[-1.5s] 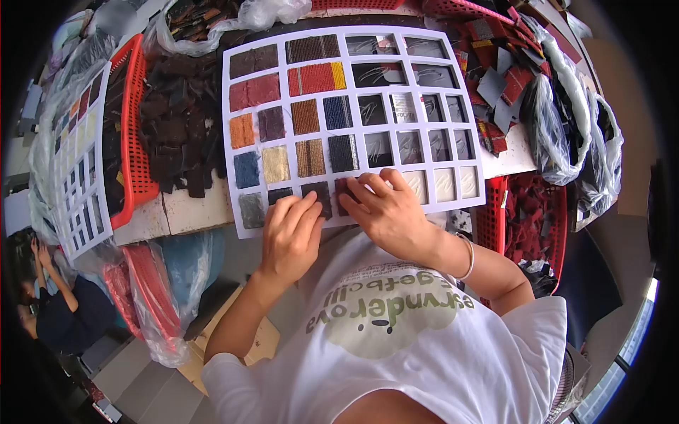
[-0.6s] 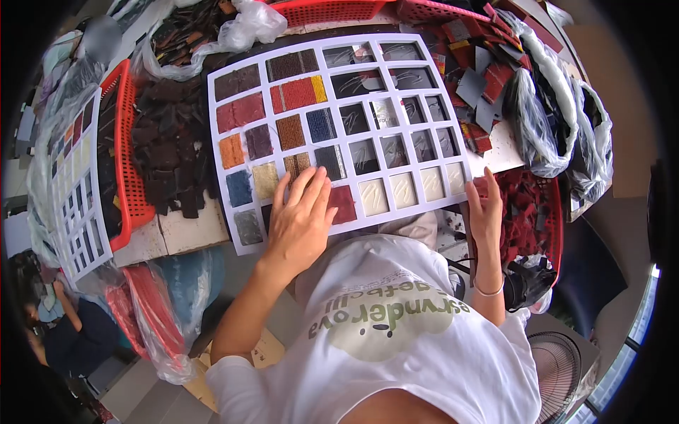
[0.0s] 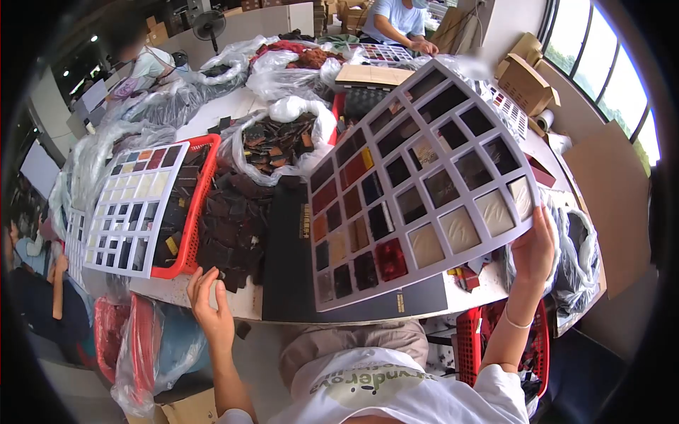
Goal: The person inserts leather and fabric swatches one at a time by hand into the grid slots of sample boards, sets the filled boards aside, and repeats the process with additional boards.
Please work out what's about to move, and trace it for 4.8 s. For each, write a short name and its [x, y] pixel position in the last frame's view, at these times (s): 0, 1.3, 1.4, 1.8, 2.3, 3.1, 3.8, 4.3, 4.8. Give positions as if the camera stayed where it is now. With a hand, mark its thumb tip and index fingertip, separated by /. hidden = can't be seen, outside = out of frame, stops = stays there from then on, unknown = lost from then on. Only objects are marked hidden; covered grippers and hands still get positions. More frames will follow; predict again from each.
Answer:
white grid sample board: [408, 191] [423, 67] [419, 66] [425, 59] [408, 80] [413, 78] stops
white grid sample board: [133, 204] [130, 207] [130, 210] [136, 206] [178, 221] [356, 226] [364, 274] stops
left hand: [218, 284]/[216, 274] [120, 275]/[125, 275] [123, 272]/[126, 272] [142, 261]/[147, 259] [228, 264]/[233, 257] [263, 286]/[273, 279] [192, 218]/[188, 213] [166, 218]/[155, 208] [254, 199]/[249, 185]
right hand: [540, 209]/[531, 196] [501, 88]/[496, 82] [496, 98]/[491, 91] [505, 80]/[502, 74] [458, 97]/[453, 96] [444, 173]/[427, 180] [463, 208]/[465, 204] [480, 240]/[495, 228] [491, 219]/[498, 205]

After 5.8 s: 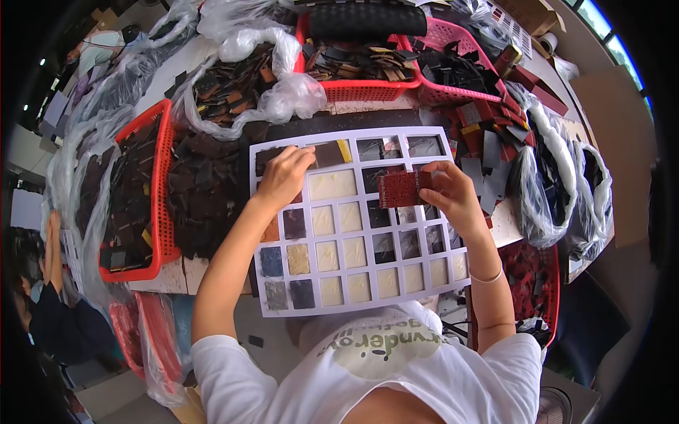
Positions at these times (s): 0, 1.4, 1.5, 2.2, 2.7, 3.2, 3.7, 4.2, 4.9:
red striped fabric swatch: [403, 189] [331, 181] stops
navy fabric swatch: hidden hidden hidden hidden hidden hidden [436, 216] [350, 213] [348, 214]
orange-brown fabric swatch: hidden hidden hidden hidden hidden hidden hidden [224, 101] [322, 216]
left hand: [300, 164]/[309, 159] [319, 190]/[312, 162] [319, 195]/[313, 163] [338, 175]/[341, 156] [348, 165]/[342, 158] [312, 136]/[307, 127] [241, 103]/[236, 99] [237, 106]/[226, 101] [318, 212]/[316, 201]
right hand: [421, 192]/[425, 172] [353, 193]/[349, 180] [354, 193]/[349, 184] [450, 214]/[449, 197] [545, 210]/[547, 202] [552, 191]/[555, 185] [445, 214]/[445, 202] [355, 212]/[350, 200] [355, 222]/[347, 211]

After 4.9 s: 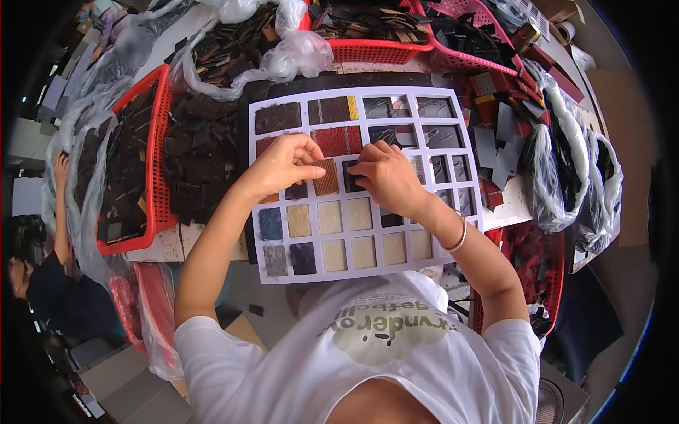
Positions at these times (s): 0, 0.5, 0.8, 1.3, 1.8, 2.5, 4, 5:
black striped fabric swatch: hidden hidden hidden hidden [497, 46] [408, 126] [349, 212] [349, 212]
brown woven fabric swatch: hidden hidden hidden hidden [393, 14] [303, 15] [319, 214] [319, 214]
left hand: [321, 172]/[319, 160] [325, 192]/[327, 171] [331, 195]/[333, 176] [366, 46]/[362, 42] [393, 20]/[390, 17] [298, 19]/[301, 13] [311, 111]/[302, 110] [268, 31]/[255, 18]
right hand: [361, 184]/[352, 173] [361, 185]/[355, 178] [408, 123]/[406, 110] [495, 56]/[496, 54] [491, 54]/[492, 47] [419, 135]/[415, 124] [416, 206]/[413, 196] [526, 256]/[533, 244]

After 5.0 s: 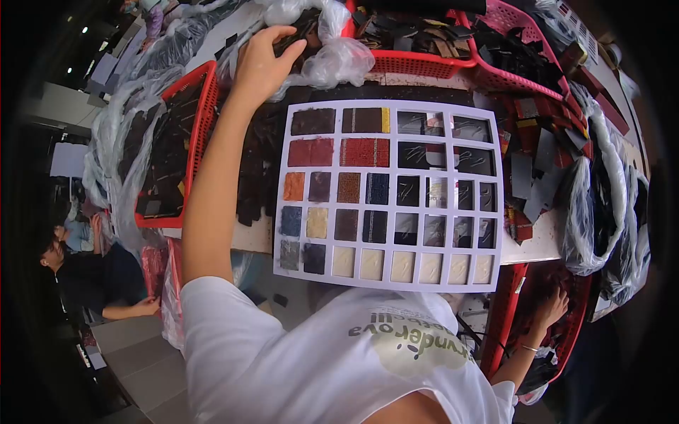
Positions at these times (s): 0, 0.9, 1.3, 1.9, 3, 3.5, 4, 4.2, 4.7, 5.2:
white grid sample board: [392, 194] [392, 194] [392, 194] [392, 194] [392, 194] [390, 193] [438, 70] outside outside outside
dark red leather swatch: hidden [375, 265] [373, 263] [368, 261] [361, 259] [361, 259] [361, 259] [361, 259] hidden hidden
dark brown leather swatch: hidden hidden hidden [315, 240] [337, 252] [331, 254] [331, 254] [331, 254] hidden hidden
left hand: [301, 43]/[290, 29] [175, 179]/[167, 170] [264, 202]/[258, 182] [304, 247]/[299, 226] [328, 269]/[329, 254] [264, 246]/[262, 235] [234, 215]/[248, 182] [333, 181]/[313, 156] [351, 181]/[324, 158] [208, 156]/[203, 153]
right hand: [549, 295]/[558, 284] [381, 275]/[384, 254] [374, 285]/[369, 261] [383, 280]/[375, 264] [408, 267]/[408, 247] [494, 292]/[501, 269] [626, 210]/[621, 167] [627, 90]/[614, 64] outside [573, 161]/[566, 141]

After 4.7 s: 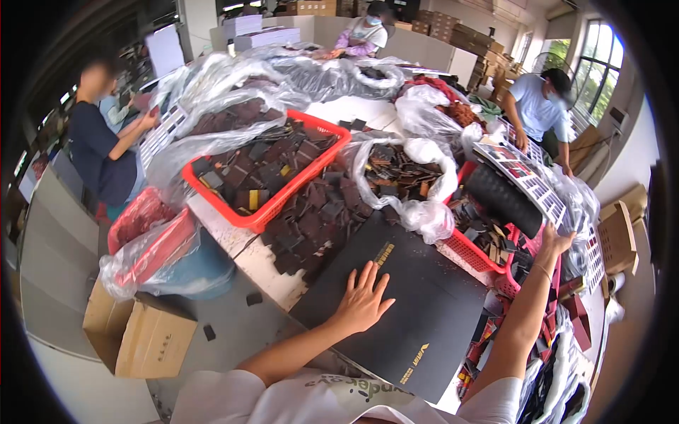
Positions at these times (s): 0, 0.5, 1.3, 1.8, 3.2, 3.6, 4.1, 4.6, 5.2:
white grid sample board: [161, 132] [161, 132] [161, 132] [161, 132] [161, 132] [161, 132] [161, 132] [276, 202] [409, 316]
dark brown striped swatch: hidden hidden hidden [316, 142] [428, 243] [370, 242] [203, 213] [319, 314] [343, 224]
red swatch with yellow edge: hidden hidden hidden hidden hidden [489, 296] [396, 289] hidden hidden
left hand: [392, 301]/[385, 275] [330, 210]/[328, 204] [264, 174]/[257, 162] [309, 144]/[303, 143] [423, 260]/[421, 255] [348, 227]/[350, 223] [186, 201]/[191, 201] [299, 305]/[308, 297] [334, 230]/[340, 219]
right hand: [574, 230]/[566, 215] [530, 357]/[533, 343] [480, 414]/[482, 411] [481, 380]/[489, 375] [374, 250]/[380, 242] [491, 305]/[494, 299] [413, 292]/[406, 289] [338, 246]/[325, 252] [471, 379]/[457, 382]

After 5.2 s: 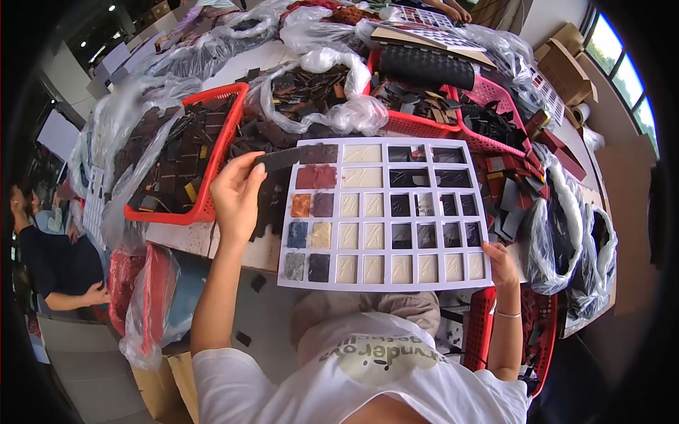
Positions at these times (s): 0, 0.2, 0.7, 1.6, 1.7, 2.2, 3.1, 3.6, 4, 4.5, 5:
white grid sample board: [386, 210] [398, 219] stops
dark brown striped swatch: [276, 161] [340, 146] [377, 160] [374, 165] stops
red swatch with yellow edge: hidden hidden [504, 250] [377, 187] stops
left hand: [260, 166]/[261, 154] [326, 143]/[323, 137] [365, 156]/[371, 155] [363, 165]/[365, 154] [362, 163]/[364, 154] [387, 171]/[391, 153] [390, 174]/[377, 146] [369, 181]/[361, 164] [361, 176]/[360, 158] [353, 158]/[352, 150] [301, 114]/[298, 108]
right hand: [486, 243]/[474, 251] [490, 252]/[480, 265] [522, 242]/[516, 244] [393, 179]/[388, 170] [393, 178]/[390, 169] [414, 183]/[416, 168] [563, 252]/[564, 255] [541, 210]/[544, 199] [398, 219]/[394, 213] stops

